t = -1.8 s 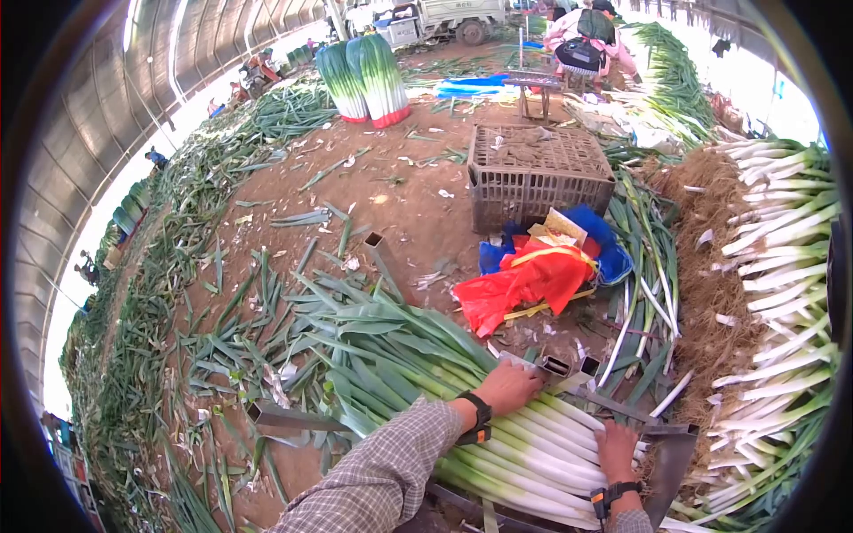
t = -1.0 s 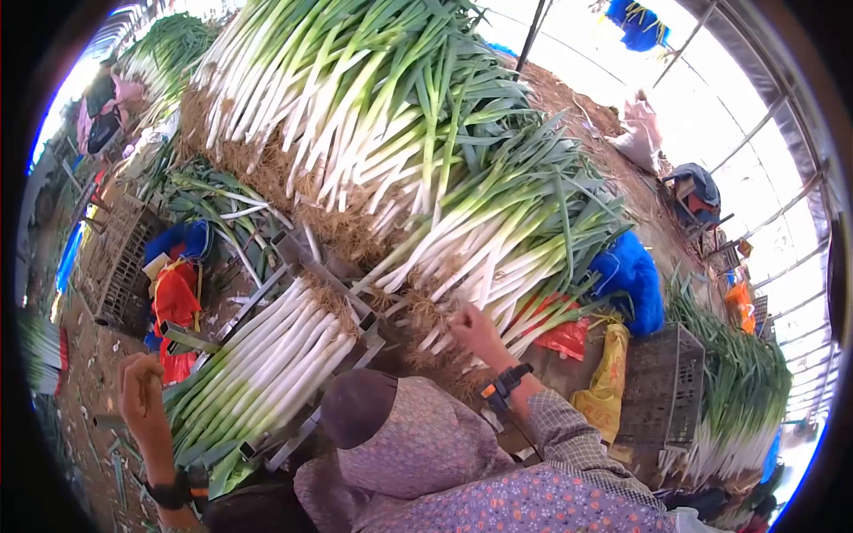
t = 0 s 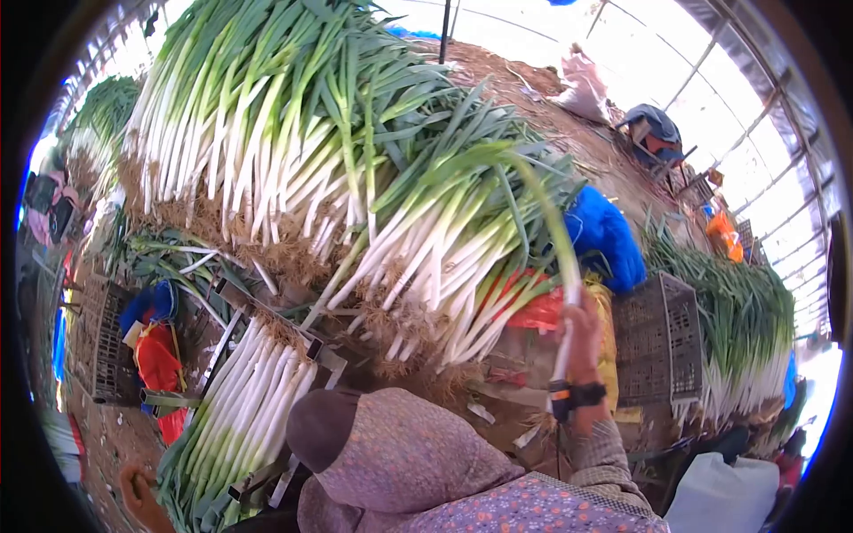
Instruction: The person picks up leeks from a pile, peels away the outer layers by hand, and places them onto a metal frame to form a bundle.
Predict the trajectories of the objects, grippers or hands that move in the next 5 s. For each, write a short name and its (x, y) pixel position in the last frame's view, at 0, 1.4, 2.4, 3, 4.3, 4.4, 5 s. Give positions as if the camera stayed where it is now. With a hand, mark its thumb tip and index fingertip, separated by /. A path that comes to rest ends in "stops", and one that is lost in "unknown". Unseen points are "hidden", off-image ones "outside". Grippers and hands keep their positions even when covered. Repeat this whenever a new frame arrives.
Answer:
leek with long curved leaves: (562, 253) (439, 242) hidden hidden hidden hidden hidden
leek with bushy roots: hidden (491, 280) (417, 282) (151, 458) (241, 468) (262, 466) (262, 470)
left hand: (137, 474)/(138, 468) (173, 509)/(174, 501) outside/(188, 531) outside outside/(199, 532) outside/(199, 522) (254, 489)/(246, 480)
right hand: (567, 307)/(572, 282) (487, 268)/(486, 268) (415, 306)/(408, 284) (153, 478)/(138, 438) (245, 444)/(232, 447) (271, 441)/(258, 444) (283, 418)/(273, 416)

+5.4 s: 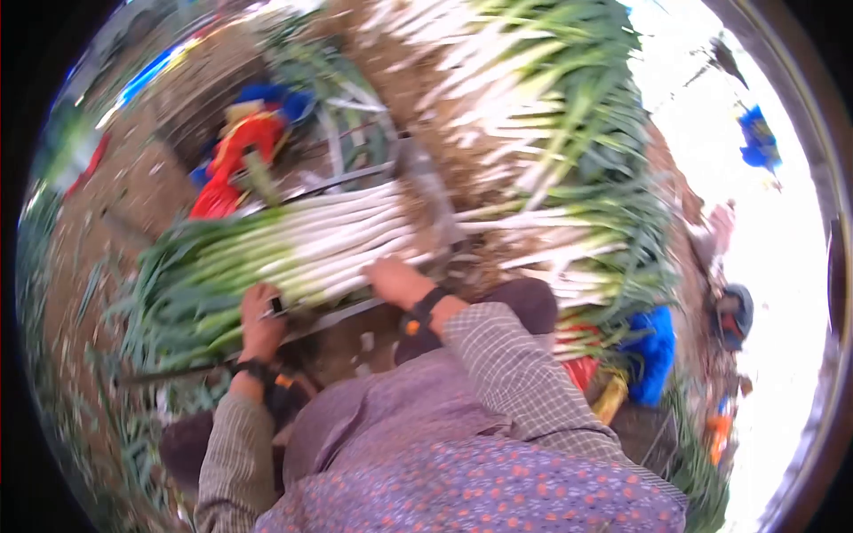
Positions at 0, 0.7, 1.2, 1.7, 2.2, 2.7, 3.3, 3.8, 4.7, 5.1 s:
long leek: hidden (546, 233) (569, 256) (373, 57) (218, 238) (277, 214) (271, 218) (278, 214) stops
leek: hidden hidden hidden hidden hidden hidden hidden hidden (542, 206) (624, 89)
left hand: (279, 305)/(278, 295) (280, 301)/(276, 297) (280, 299)/(277, 297) (286, 315)/(283, 299) (281, 307)/(275, 288) (208, 226)/(212, 226) (218, 220)/(225, 230) (255, 224)/(254, 210) (252, 224)/(250, 212) (246, 225)/(246, 206)
right hand: (376, 280)/(372, 277) (539, 210)/(533, 216) (589, 240)/(584, 239) (271, 114)/(318, 30) (241, 232)/(221, 217) (309, 201)/(299, 192) (340, 198)/(334, 190) (351, 195)/(344, 189) (534, 187)/(538, 190) (607, 92)/(606, 84)

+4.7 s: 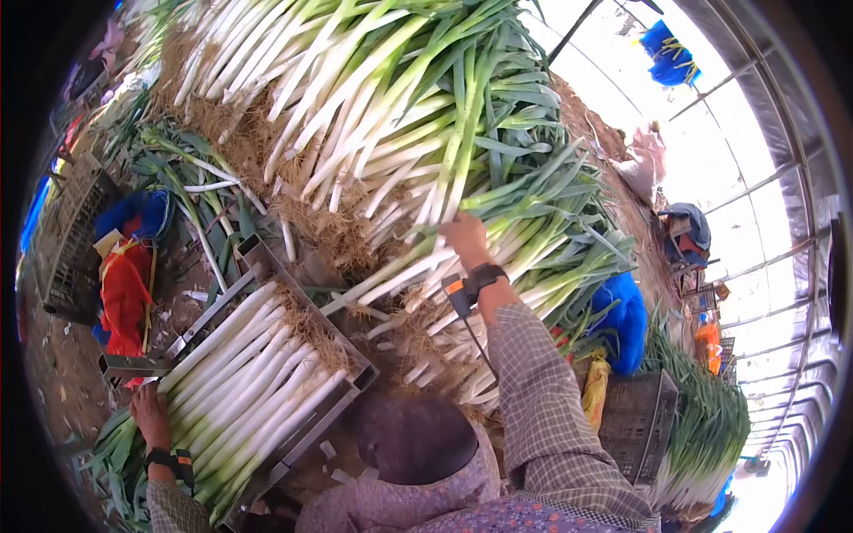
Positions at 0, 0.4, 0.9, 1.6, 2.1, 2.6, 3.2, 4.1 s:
leek: (456, 245) (565, 85) (219, 446) hidden hidden hidden hidden hidden
leek: hidden hidden hidden (451, 261) (468, 227) (201, 453) hidden hidden
left hand: (160, 398)/(152, 384) (153, 418)/(142, 400) (189, 487)/(176, 470) (213, 465)/(208, 456) (218, 465)/(210, 455) (220, 479)/(215, 470) (218, 464)/(204, 450) (215, 460)/(204, 448)
right hand: (439, 226)/(445, 225) (531, 100)/(524, 79) (234, 440)/(228, 435) (427, 243)/(426, 250) (478, 193)/(491, 165) (232, 430)/(212, 427) (402, 247)/(401, 234) (359, 279)/(360, 274)

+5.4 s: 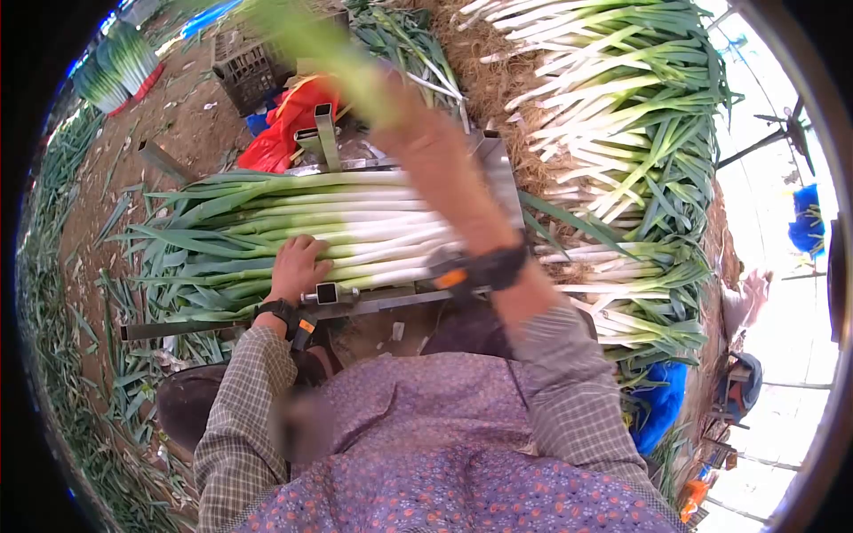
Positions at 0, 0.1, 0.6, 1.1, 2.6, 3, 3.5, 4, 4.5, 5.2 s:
leek: (367, 91) (290, 183) (338, 228) hidden hidden hidden hidden hidden hidden hidden
leek: hidden hidden hidden hidden (349, 169) (313, 271) (347, 259) hidden hidden hidden
thick leek: hidden hidden hidden hidden hidden hidden hidden (609, 320) (652, 319) (262, 130)
left hand: (327, 264)/(323, 246) (327, 263)/(324, 245) (310, 249)/(306, 229) (309, 254)/(313, 232) (245, 315)/(242, 300) (282, 297)/(284, 276) (308, 296)/(308, 285) (315, 300)/(317, 291) (313, 301)/(313, 298) (322, 307)/(324, 286)
right hand: (381, 134)/(388, 88) (338, 196)/(319, 172) (426, 227)/(409, 222) (633, 294)/(633, 286) (409, 251)/(398, 222) (419, 268)/(407, 258) (478, 272)/(468, 252) (596, 296)/(611, 302) (648, 319)/(642, 307) (373, 204)/(353, 177)

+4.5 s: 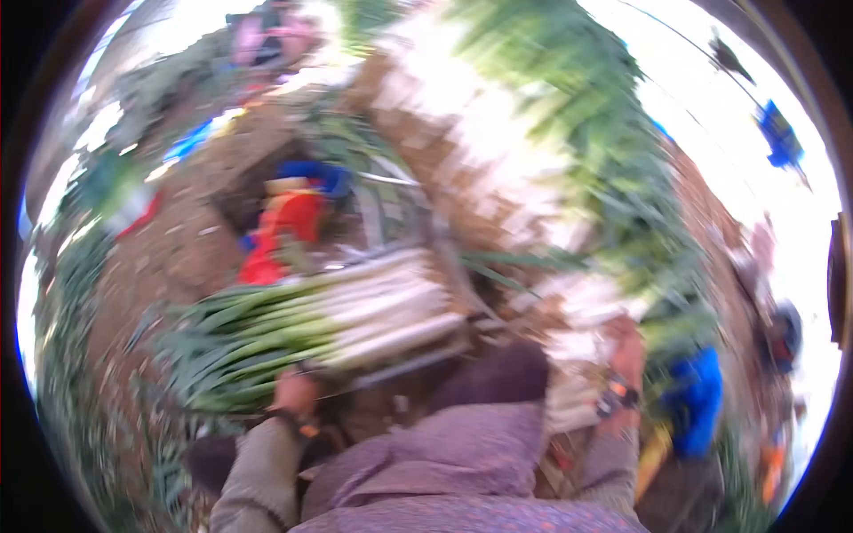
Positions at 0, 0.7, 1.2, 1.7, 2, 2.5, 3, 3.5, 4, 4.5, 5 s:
thick leek: (624, 320) (238, 254) (315, 355) (317, 346) (325, 358) (321, 342) (337, 345) (337, 345) hidden hidden hidden
leek with a drooping leaf: hidden hidden hidden hidden hidden hidden hidden hidden (586, 273) (628, 314) (381, 245)
left hand: (311, 382)/(311, 381) (315, 384)/(314, 368) (306, 376)/(308, 363) (296, 358)/(300, 342) (305, 374)/(307, 354) (300, 362)/(300, 347) (319, 357)/(314, 346) (321, 350)/(317, 348) (323, 349)/(317, 347) (301, 327)/(303, 319) (296, 255)/(354, 227)
right hand: (621, 322)/(613, 312) (321, 294)/(303, 277) (394, 327)/(371, 329) (410, 321)/(399, 312) (417, 331)/(405, 325) (408, 319)/(398, 314) (409, 321)/(410, 321) (444, 311)/(437, 299) (554, 294)/(567, 291) (611, 320)/(609, 314) (411, 449)/(426, 391)

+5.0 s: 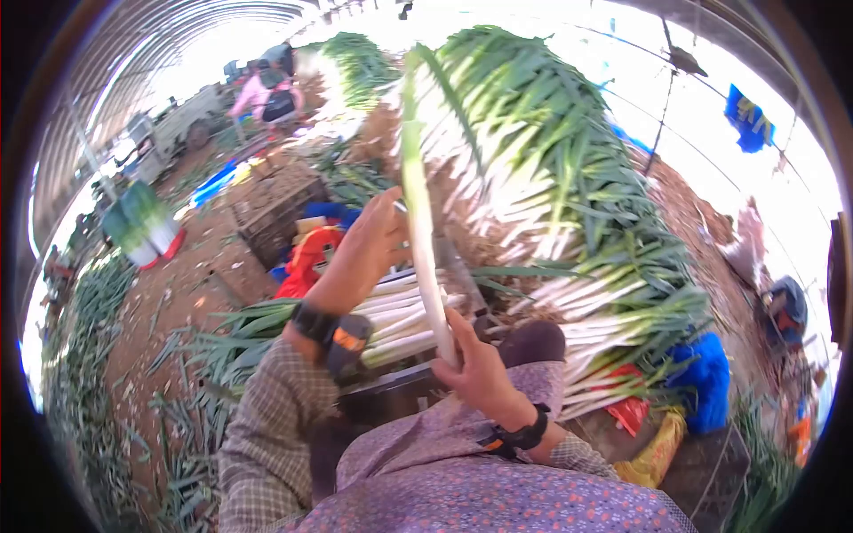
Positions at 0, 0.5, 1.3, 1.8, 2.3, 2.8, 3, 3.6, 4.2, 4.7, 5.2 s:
leek with a drooping leaf: (417, 213) (272, 251) (271, 303) (350, 337) (328, 301) (356, 322) (360, 322) hidden hidden hidden hidden
thick white leek: hidden hidden hidden hidden hidden hidden hidden hidden (606, 353) (620, 326) (489, 217)
left hand: (379, 204)/(404, 200) (234, 227)/(272, 249) (248, 284)/(271, 296) (233, 297)/(239, 303) (234, 293)/(241, 286) (341, 330)/(340, 317) (348, 336)/(347, 325) (347, 338)/(352, 330) (344, 337)/(346, 330) (340, 339)/(345, 329) (349, 344)/(350, 331)
right hand: (439, 361)/(448, 306) (389, 342)/(391, 327) (371, 359)/(363, 328) (483, 346)/(460, 324) (396, 307)/(383, 297) (406, 327)/(404, 326) (410, 312)/(410, 303) (607, 289)/(606, 287) (597, 343)/(600, 347) (630, 321)/(624, 317) (479, 219)/(492, 195)

